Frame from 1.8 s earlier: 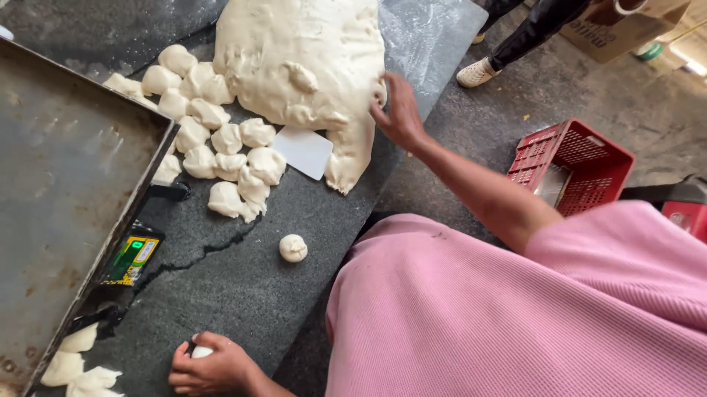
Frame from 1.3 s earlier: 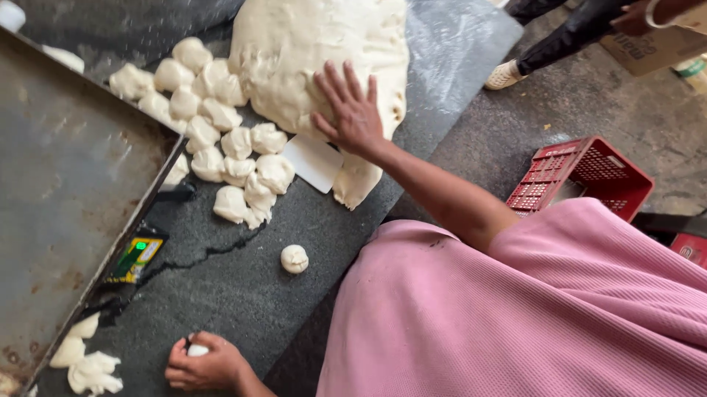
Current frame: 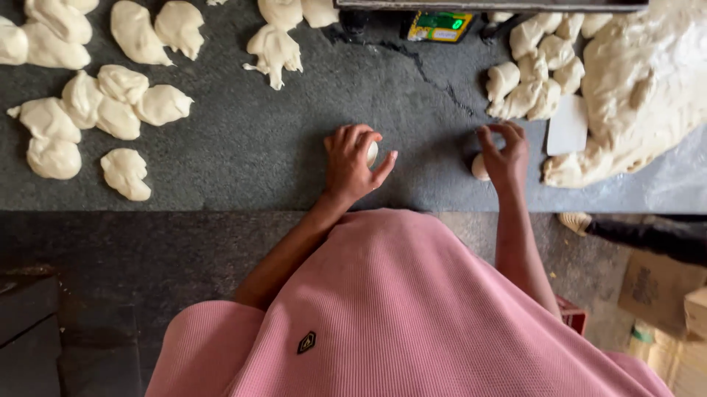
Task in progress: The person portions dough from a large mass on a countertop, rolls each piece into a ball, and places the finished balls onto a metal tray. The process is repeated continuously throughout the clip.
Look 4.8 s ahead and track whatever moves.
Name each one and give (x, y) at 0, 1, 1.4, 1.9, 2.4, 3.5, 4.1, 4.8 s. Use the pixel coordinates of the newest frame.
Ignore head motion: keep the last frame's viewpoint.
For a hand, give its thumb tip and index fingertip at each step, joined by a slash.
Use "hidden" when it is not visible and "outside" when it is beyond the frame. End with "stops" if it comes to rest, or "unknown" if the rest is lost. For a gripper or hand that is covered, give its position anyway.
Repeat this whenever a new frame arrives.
dough ball: (369, 153) (368, 149) (362, 143) (367, 155) (428, 169) (235, 115) (286, 109) (323, 135)
dough ball: (481, 167) (481, 167) (481, 167) (481, 167) (481, 167) (462, 137) (437, 133) (423, 163)
left hand: (392, 150)/(377, 134) (385, 144)/(377, 136) (381, 136)/(372, 129) (381, 159)/(372, 146) (443, 163)/(436, 141) (252, 106)/(239, 108) (295, 91)/(290, 98) (337, 126)/(330, 125)
right hand: (478, 129)/(488, 125) (526, 153)/(531, 144) (580, 151)/(585, 135) (583, 152)/(583, 143) (456, 183)/(454, 124) (445, 116)/(454, 110) (422, 121)/(428, 124) (409, 161)/(412, 157)

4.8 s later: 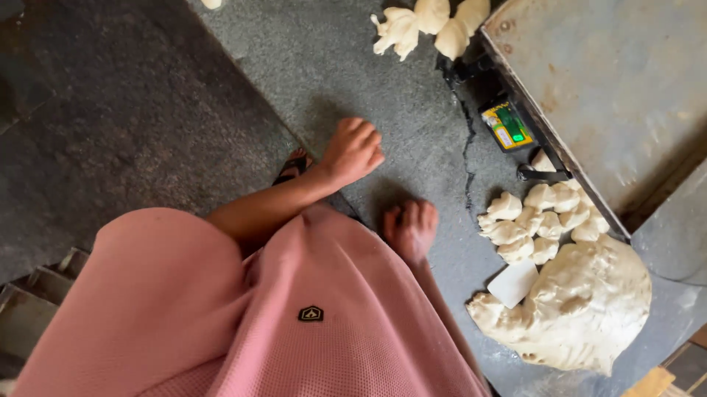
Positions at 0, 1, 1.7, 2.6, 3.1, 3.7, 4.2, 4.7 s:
dough ball: (359, 146) (335, 142) (342, 131) (299, 80) (332, 115) (310, 115) (328, 128) (389, 164)
dough ball: (409, 221) (511, 247) (457, 219) (452, 212) (424, 198) (419, 194) (398, 195) (411, 181)
left hand: (373, 148)/(370, 143) (350, 153)/(353, 145) (352, 128)/(357, 117) (319, 74)/(309, 66) (342, 108)/(335, 107) (329, 105)/(321, 109) (333, 147)/(336, 118) (399, 178)/(401, 157)
right hand: (399, 212)/(404, 210) (531, 239)/(524, 237) (463, 217)/(468, 200) (449, 192)/(454, 192) (420, 183)/(425, 184) (405, 175)/(407, 181) (392, 191)/(395, 178) (398, 178)/(404, 162)

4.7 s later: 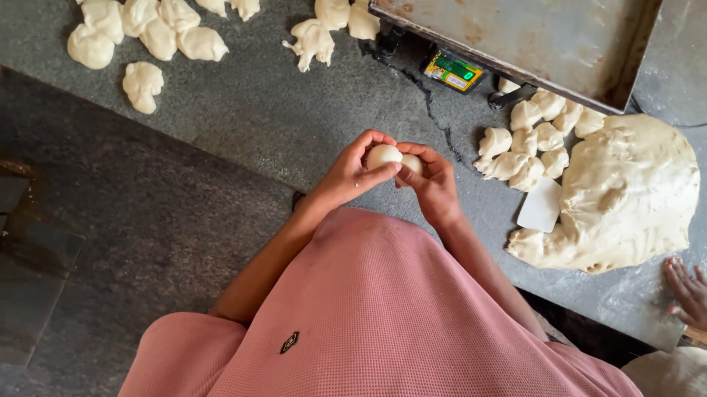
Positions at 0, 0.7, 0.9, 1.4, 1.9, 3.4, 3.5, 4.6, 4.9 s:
dough ball: (383, 159) (367, 151) (287, 122) (282, 88) (278, 114) outside outside outside outside
dough ball: (410, 167) (405, 182) (434, 168) (444, 144) (428, 156) (660, 53) (646, 58) (565, 79) (565, 79)
left hand: (397, 168)/(392, 147) (387, 148)/(381, 149) (313, 121)/(292, 115) (304, 85)/(293, 84) (290, 102)/(283, 101) (432, 4)/outside (430, 25)/outside (331, 150)/(314, 109) (329, 149)/(312, 108)
right hand: (397, 168)/(398, 150) (398, 176)/(399, 170) (422, 175)/(423, 164) (430, 137)/(437, 132) (413, 147)/(420, 144) (646, 81)/(701, 52) (626, 68)/(677, 44) (462, 102)/(461, 85) (561, 54)/(581, 35)

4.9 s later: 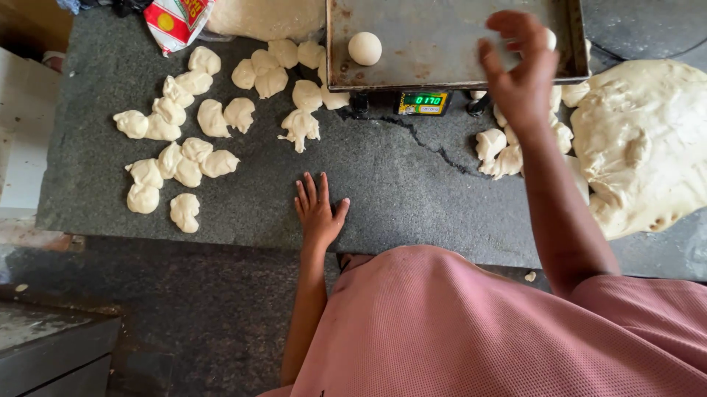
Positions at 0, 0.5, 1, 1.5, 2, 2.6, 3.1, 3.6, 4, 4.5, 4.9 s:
dough portion: (503, 140) (519, 148) (531, 153) (533, 155) (510, 210) (498, 218) (556, 205) (543, 213) (538, 209) (492, 209) (487, 209)
left hand: (348, 201)/(322, 174) (352, 204)/(326, 180) (349, 201)/(323, 176) (347, 200)/(320, 173) (452, 226)/(446, 202) (482, 205)/(479, 208) (509, 215)/(499, 208) (495, 207)/(478, 192) (497, 199)/(487, 193) (494, 200)/(483, 193) (493, 214)/(486, 196)
right hand: (485, 48)/(492, 27) (519, 128)/(556, 102) (530, 158)/(542, 137) (526, 157)/(542, 137) (499, 212)/(500, 205) (506, 243)/(508, 197) (554, 202)/(556, 193) (550, 233)/(555, 208) (547, 208)/(532, 214) (526, 220)/(511, 211) (501, 163)/(528, 128)

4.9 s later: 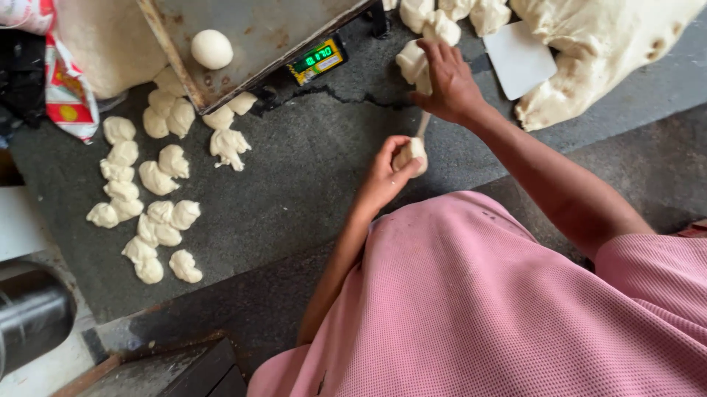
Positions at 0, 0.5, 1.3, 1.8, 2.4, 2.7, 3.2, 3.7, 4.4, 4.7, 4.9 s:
dough portion: (411, 157) (409, 158) (372, 177) (257, 238) (251, 203) (268, 188) (306, 154) (294, 162) (327, 169) (344, 176) (337, 178)
dough portion: (426, 79) (433, 75) (417, 97) (528, 52) (505, 77) (467, 72) (465, 75) (450, 77) (412, 134) (419, 145) (426, 144)
left hand: (418, 159)/(411, 139) (417, 164)/(411, 147) (376, 179)/(368, 167) (267, 223)/(255, 236) (255, 199)/(250, 201) (267, 166)/(255, 169) (314, 134)/(303, 138) (310, 148)/(300, 148) (337, 159)/(332, 162) (345, 157)/(341, 165) (323, 155)/(298, 149)
right hand: (416, 92)/(425, 38) (439, 93)/(439, 57) (424, 97)/(413, 79) (538, 17)/(533, 21) (470, 86)/(473, 85) (436, 87)/(434, 77) (434, 82)/(443, 78) (422, 93)/(426, 92) (390, 155)/(394, 155) (392, 157)/(398, 155) (399, 138)/(399, 121)

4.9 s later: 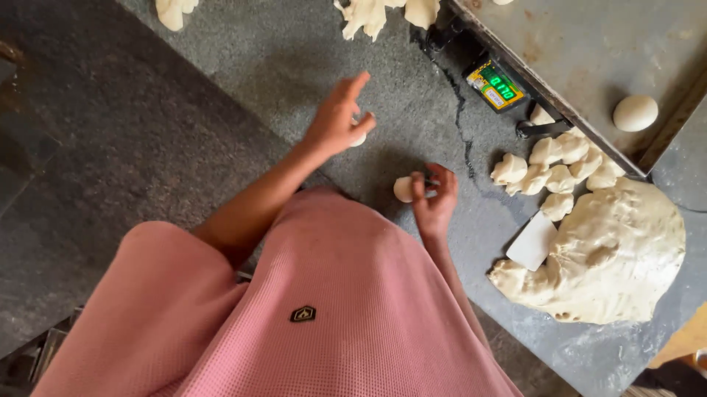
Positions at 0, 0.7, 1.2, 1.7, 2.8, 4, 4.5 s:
dough portion: (356, 132) (407, 139) (430, 149) (388, 133) hidden (485, 187) (485, 187)
dough portion: (407, 189) (390, 188) (390, 188) (390, 188) (390, 188) (390, 188) hidden
small dough scrap: hidden hidden (446, 159) hidden hidden (534, 306) (534, 306)
left hand: (373, 108)/(366, 78) (418, 150)/(423, 130) (445, 159)/(442, 150) (394, 130)/(392, 120) (402, 146)/(406, 120) (682, 303)/(653, 303) outside
right hand: (418, 170)/(429, 162) (418, 158)/(426, 140) (445, 164)/(450, 158) unknown

